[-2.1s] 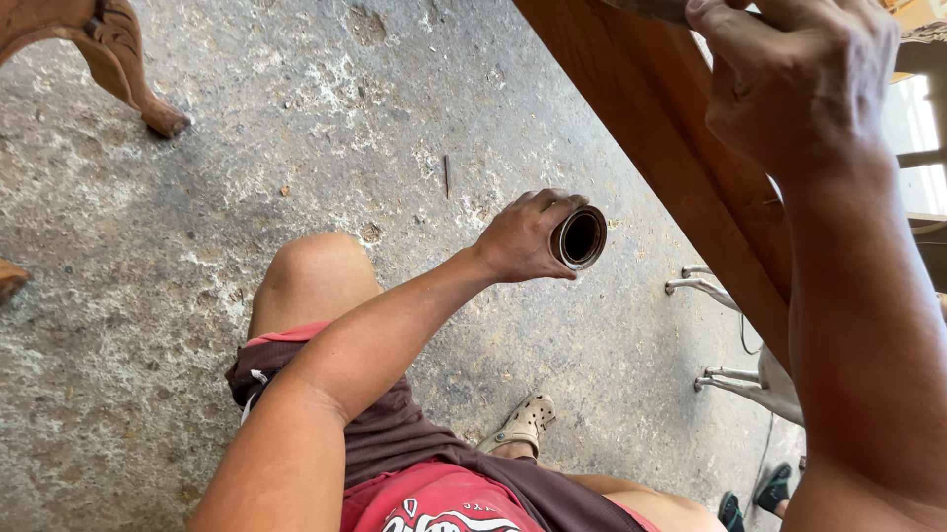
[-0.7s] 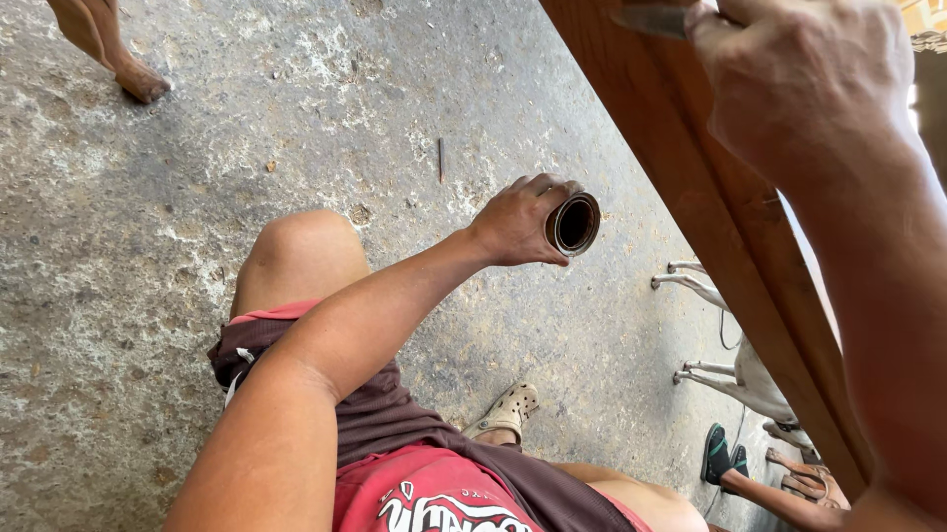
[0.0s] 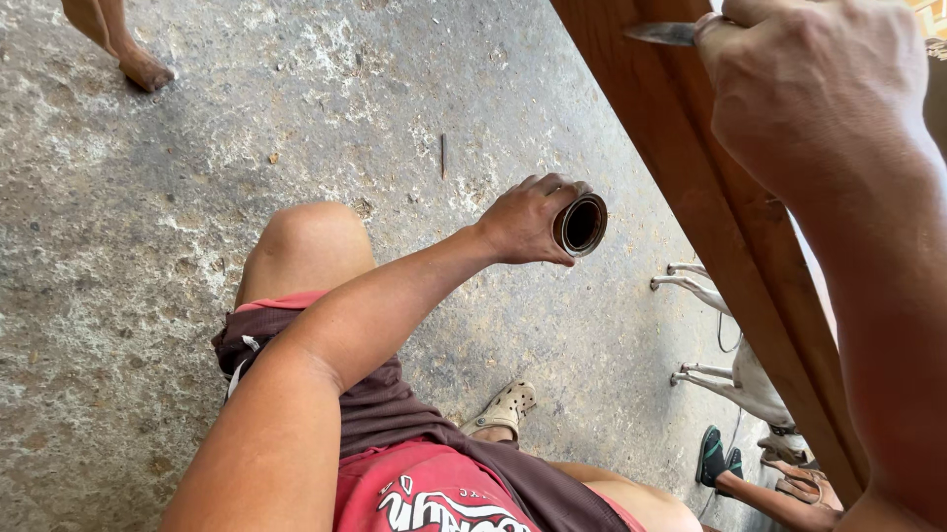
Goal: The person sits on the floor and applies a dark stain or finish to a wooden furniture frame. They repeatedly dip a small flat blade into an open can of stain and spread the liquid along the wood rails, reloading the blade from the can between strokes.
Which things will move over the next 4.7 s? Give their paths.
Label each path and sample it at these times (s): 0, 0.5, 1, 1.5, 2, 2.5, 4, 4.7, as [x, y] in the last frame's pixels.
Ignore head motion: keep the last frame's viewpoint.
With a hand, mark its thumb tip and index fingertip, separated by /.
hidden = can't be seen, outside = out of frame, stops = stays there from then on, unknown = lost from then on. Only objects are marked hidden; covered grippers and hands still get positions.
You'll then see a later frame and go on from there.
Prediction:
small flat metal blade: [678, 34] [683, 27] [685, 96] [657, 23] [661, 8] [649, 16] hidden [687, 92]
right hand: [757, 31]/[739, 46] [750, 32]/[737, 56] [748, 119]/[719, 109] [722, 54]/[703, 45] [731, 27]/[689, 9] [697, 31]/[695, 32] [710, 38]/[682, 41] [738, 120]/[726, 110]

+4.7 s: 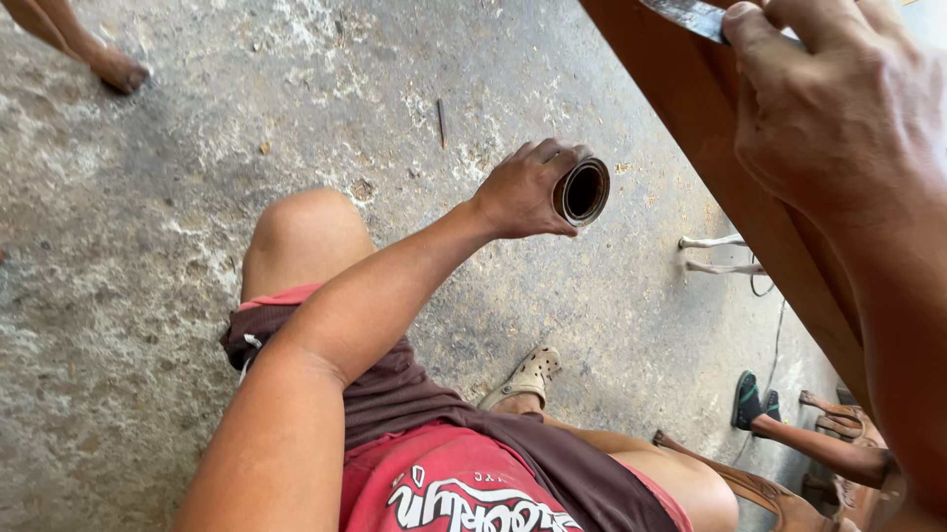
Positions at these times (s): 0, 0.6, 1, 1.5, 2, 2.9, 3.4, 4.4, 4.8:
small open can of wood stain: [576, 191] [580, 192] [579, 193] [579, 193] [577, 187] [575, 186] [577, 187] [556, 221] [450, 178]
small flat metal blade: [698, 18] [689, 16] [688, 39] [681, 41] [695, 44] [703, 37] [708, 33] [661, 99] [541, 191]
left hand: [598, 245]/[614, 132] [596, 244]/[613, 136] [597, 245]/[612, 137] [595, 247]/[612, 141] [595, 238]/[606, 127] [599, 239]/[611, 122] [596, 241]/[609, 131] [560, 265]/[569, 177] [478, 220]/[452, 142]
right hand: [763, 45]/[747, 35] [740, 41]/[743, 50] [734, 55]/[736, 59] [720, 63]/[732, 53] [746, 70]/[754, 60] [737, 42]/[726, 37] [792, 49]/[766, 35] [684, 144]/[686, 128] [545, 200]/[539, 187]

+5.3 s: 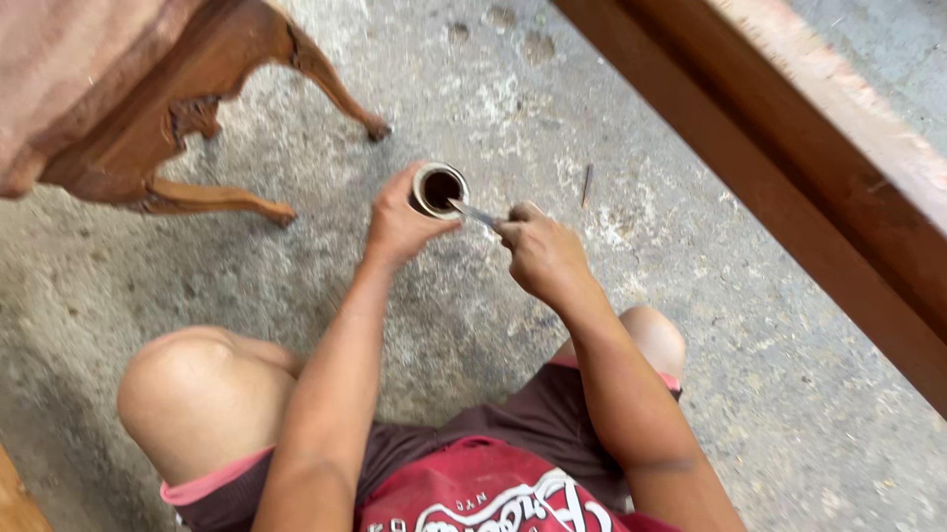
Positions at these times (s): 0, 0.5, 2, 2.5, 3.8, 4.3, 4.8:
small open can of wood stain: [438, 189] [411, 199] [402, 203] [433, 210] stops
small flat metal blade: [484, 219] [473, 219] [454, 222] [459, 216] [460, 219] [453, 219] [452, 220]
left hand: [455, 232]/[421, 168] [425, 224]/[389, 157] [429, 226]/[399, 158] [462, 235]/[427, 165] [471, 241]/[435, 180] [464, 237]/[430, 182] [458, 236]/[420, 181]
right hand: [515, 238]/[497, 236] [491, 225]/[484, 216] [478, 229]/[469, 220] [485, 231]/[477, 214] [468, 230]/[468, 226] [462, 226]/[458, 219] [463, 227]/[460, 219]

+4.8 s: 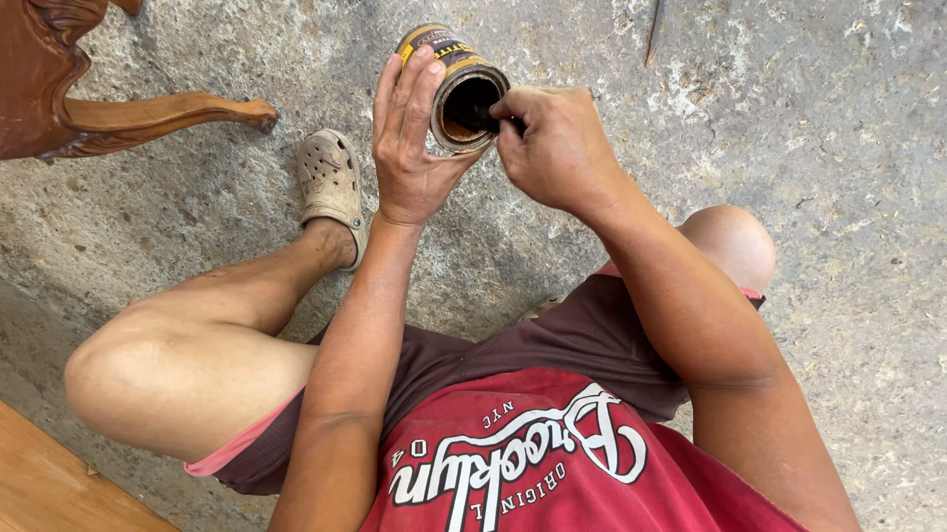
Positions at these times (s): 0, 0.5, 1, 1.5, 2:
small open can of wood stain: [456, 89] [424, 76] [474, 4] [564, 33] [576, 95]
small flat metal blade: [487, 115] [480, 104] [575, 63] [678, 90] outside
left hand: [493, 132]/[435, 60] [475, 110]/[383, 31] [502, 87]/outside [550, 117]/outside [550, 156]/[611, 49]
right hand: [502, 124]/[497, 112] [532, 105]/[520, 97] [610, 110]/[601, 93] [709, 134]/[714, 109] outside

